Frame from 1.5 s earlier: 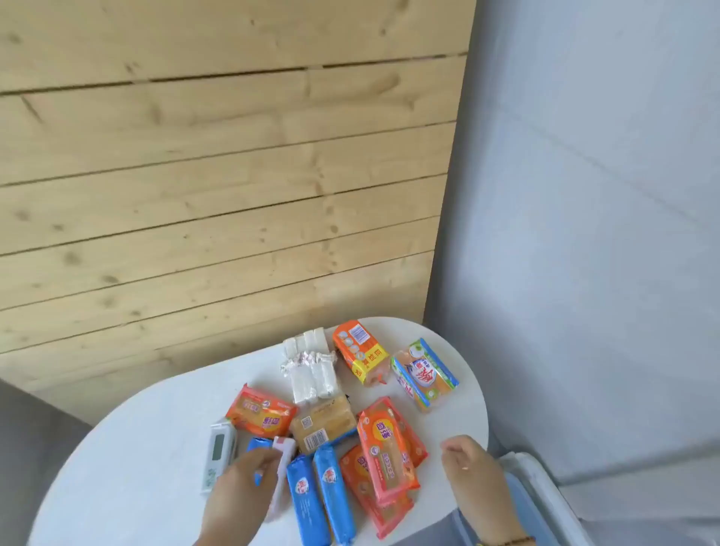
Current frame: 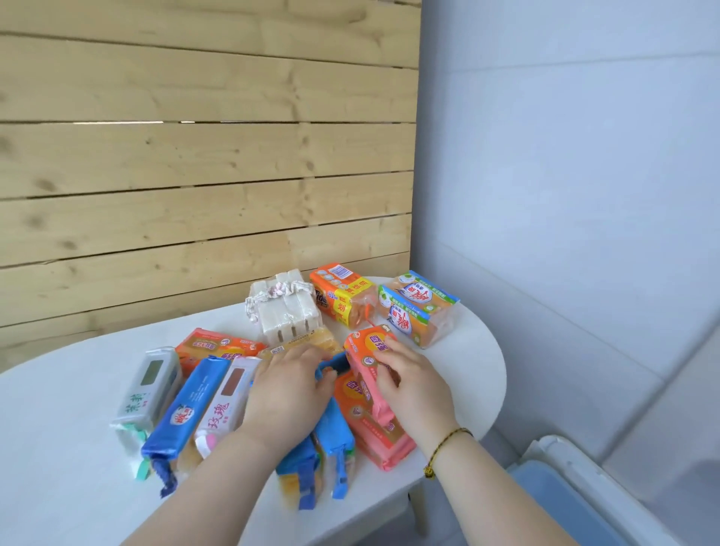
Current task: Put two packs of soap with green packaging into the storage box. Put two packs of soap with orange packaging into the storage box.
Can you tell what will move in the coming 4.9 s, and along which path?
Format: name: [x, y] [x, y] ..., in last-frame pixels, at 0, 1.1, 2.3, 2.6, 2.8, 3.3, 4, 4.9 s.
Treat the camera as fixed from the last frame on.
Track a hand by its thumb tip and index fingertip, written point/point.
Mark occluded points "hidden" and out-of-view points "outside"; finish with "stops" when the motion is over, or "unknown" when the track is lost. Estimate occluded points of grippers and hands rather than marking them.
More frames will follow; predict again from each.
green and blue soap pack: [417, 306] [405, 310] outside outside [520, 538] [509, 540] [522, 533] [522, 533]
left hand: [332, 353]/[333, 334] [388, 349]/[379, 324] [500, 494]/[496, 458] [486, 503]/[484, 474] [486, 502]/[484, 476] [490, 495]/[488, 467] [500, 418]/[524, 386] [300, 391]/[302, 330]
right hand: [378, 355]/[367, 338] [397, 311]/[413, 272] outside/[594, 532] [526, 539]/outside [505, 520]/[551, 529] [516, 530]/[528, 525] [557, 375]/[558, 382] [329, 307]/[348, 270]

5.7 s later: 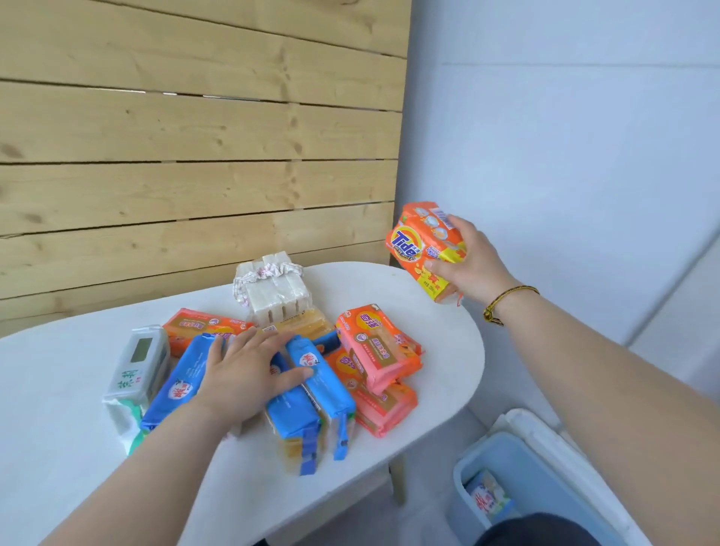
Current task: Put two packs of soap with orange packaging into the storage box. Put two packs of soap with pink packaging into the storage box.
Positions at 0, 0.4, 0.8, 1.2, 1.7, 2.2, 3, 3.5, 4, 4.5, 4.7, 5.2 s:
orange Tide soap pack: [429, 251] [572, 365] [574, 493] [540, 532] [525, 539] [515, 539] [519, 525] stops
pink-orange soap pack: [377, 344] [377, 344] [377, 344] [377, 344] [377, 344] [377, 344] [377, 344] [379, 346] [372, 349] [362, 344] [378, 337] [585, 399]
left hand: [314, 359]/[297, 320] [430, 372]/[444, 355] [511, 470]/[525, 453] [493, 505]/[480, 450] [494, 505]/[481, 451] [492, 507]/[483, 454] [534, 442]/[547, 419] [335, 418]/[312, 370] [340, 394]/[324, 401] [336, 394]/[319, 409] [343, 426]/[324, 402] [505, 443]/[527, 438]
right hand: [423, 263]/[443, 218] [540, 376]/[558, 329] [559, 505]/[569, 472] [527, 535]/[562, 523] [513, 530]/[548, 533] [510, 531]/[530, 530] [561, 411]/[562, 417] [373, 344]/[405, 322] [355, 354]/[369, 348] [337, 353]/[363, 333] [362, 337]/[371, 333] [557, 394]/[562, 388]

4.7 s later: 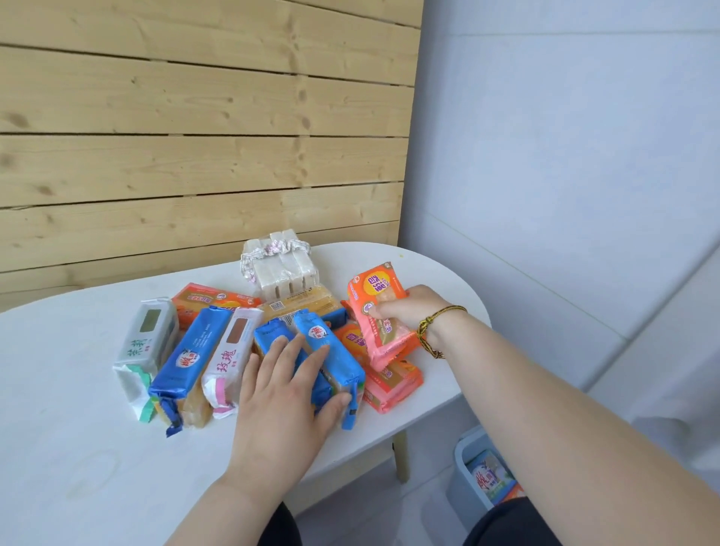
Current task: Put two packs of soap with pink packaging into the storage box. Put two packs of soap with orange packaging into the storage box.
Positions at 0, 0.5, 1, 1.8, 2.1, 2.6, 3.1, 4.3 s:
orange Tide soap pack: [511, 494] [511, 494] [511, 494] [511, 494] [515, 515] [519, 514] [519, 502] [519, 502]
pink-orange soap pack: [382, 313] [592, 378] [575, 542] [543, 545] outside outside [537, 534] hidden
left hand: [346, 397]/[328, 375] [507, 420]/[530, 415] [528, 508]/[514, 473] [522, 510]/[493, 511] [511, 509]/[482, 523] [512, 514]/[480, 528] [525, 511]/[499, 508] [340, 324]/[334, 323]
right hand: [367, 313]/[375, 310] [562, 374]/[567, 369] [561, 528]/[588, 539] [537, 502]/[545, 496] [509, 496]/[515, 495] [523, 492]/[525, 493] [521, 534]/[528, 534] [434, 301]/[424, 291]

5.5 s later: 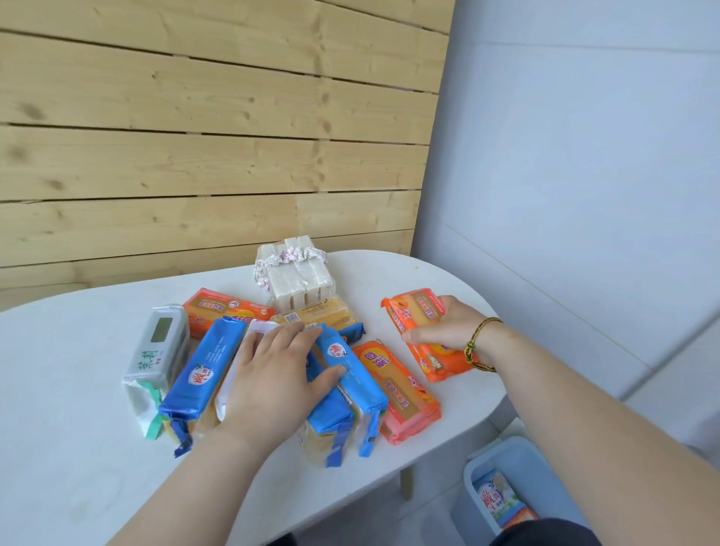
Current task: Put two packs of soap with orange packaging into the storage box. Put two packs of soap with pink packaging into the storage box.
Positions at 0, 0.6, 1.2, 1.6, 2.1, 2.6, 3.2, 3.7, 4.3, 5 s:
orange soap pack: [429, 332] [617, 428] outside outside outside outside stops
pink-orange soap pack: [393, 390] [393, 390] [393, 390] [393, 390] [393, 390] [393, 390] [393, 390] [401, 393] [469, 353] outside
left hand: [344, 349]/[324, 306] [570, 432]/[582, 433] [524, 540]/[520, 494] [540, 532]/[518, 512] [548, 541]/[516, 516] [529, 468]/[536, 456] [393, 445]/[393, 400] [371, 425]/[357, 388] [410, 433]/[408, 379] [533, 524]/[534, 514]
right hand: [400, 339]/[422, 315] [602, 415]/[592, 406] outside outside outside [614, 491]/[604, 497] [395, 364]/[411, 340] [379, 363]/[389, 377] [466, 333]/[485, 310] outside

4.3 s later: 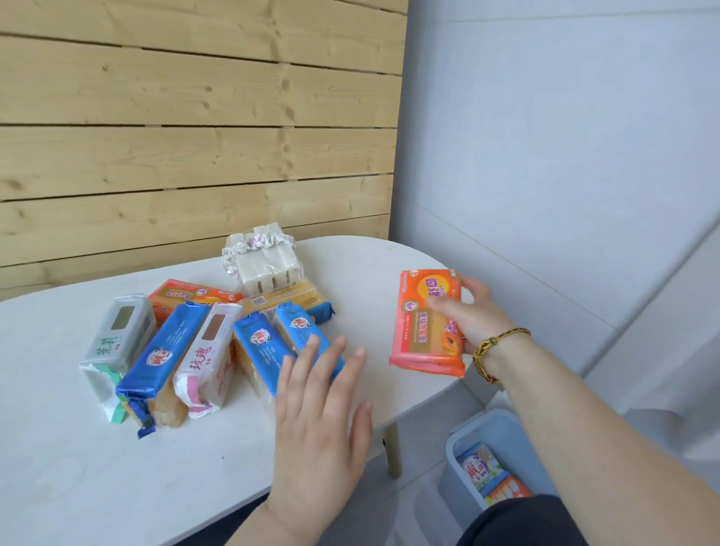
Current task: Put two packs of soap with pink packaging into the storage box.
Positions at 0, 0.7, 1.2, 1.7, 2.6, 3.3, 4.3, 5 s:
pink-orange soap pack: [429, 321] outside outside outside hidden hidden hidden hidden
pink-orange soap pack: [191, 299] [191, 299] [191, 299] [191, 299] [191, 299] [191, 299] [198, 276] [439, 259]
left hand: [362, 395]/[358, 344] [507, 486]/[509, 477] [516, 502]/[503, 488] [516, 498]/[503, 493] [512, 405]/[529, 393] [157, 346]/[151, 318] [147, 348]/[131, 327] [432, 364]/[460, 357]
right hand: [424, 302]/[445, 280] [609, 530]/[629, 524] outside [562, 543]/[560, 543] [530, 344]/[536, 352] [178, 286]/[192, 269] [169, 282]/[190, 274] [432, 268]/[446, 244]

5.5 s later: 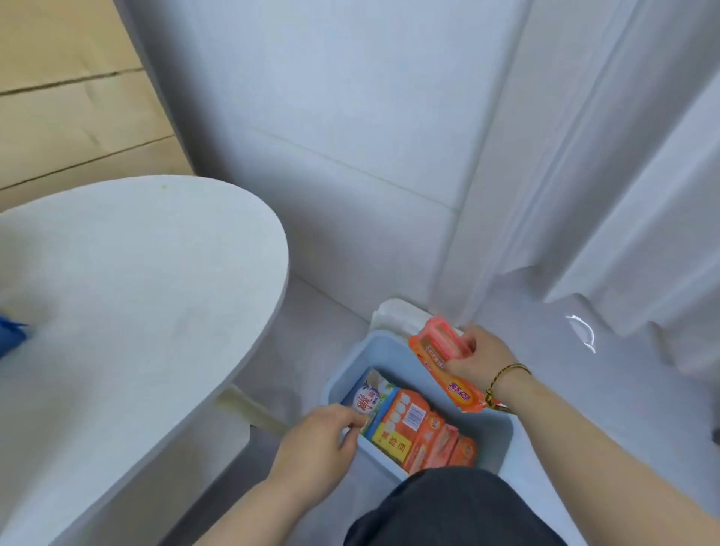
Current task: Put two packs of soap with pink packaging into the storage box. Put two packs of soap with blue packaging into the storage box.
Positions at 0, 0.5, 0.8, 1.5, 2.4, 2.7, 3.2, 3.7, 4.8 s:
pink-orange soap pack: [449, 362] [408, 377] [395, 374] [400, 379] stops
light blue soap pack: outside outside outside outside outside outside outside outside [452, 397]
left hand: [363, 411]/[372, 400] [378, 389]/[372, 368] [374, 396]/[372, 380] [358, 422]/[354, 432] [267, 400]/[283, 368] unknown
right hand: [443, 362]/[456, 354] [415, 380]/[415, 368] [403, 379]/[403, 366] [385, 399]/[396, 375] [331, 305]/[306, 314] outside outside outside [460, 403]/[454, 385]

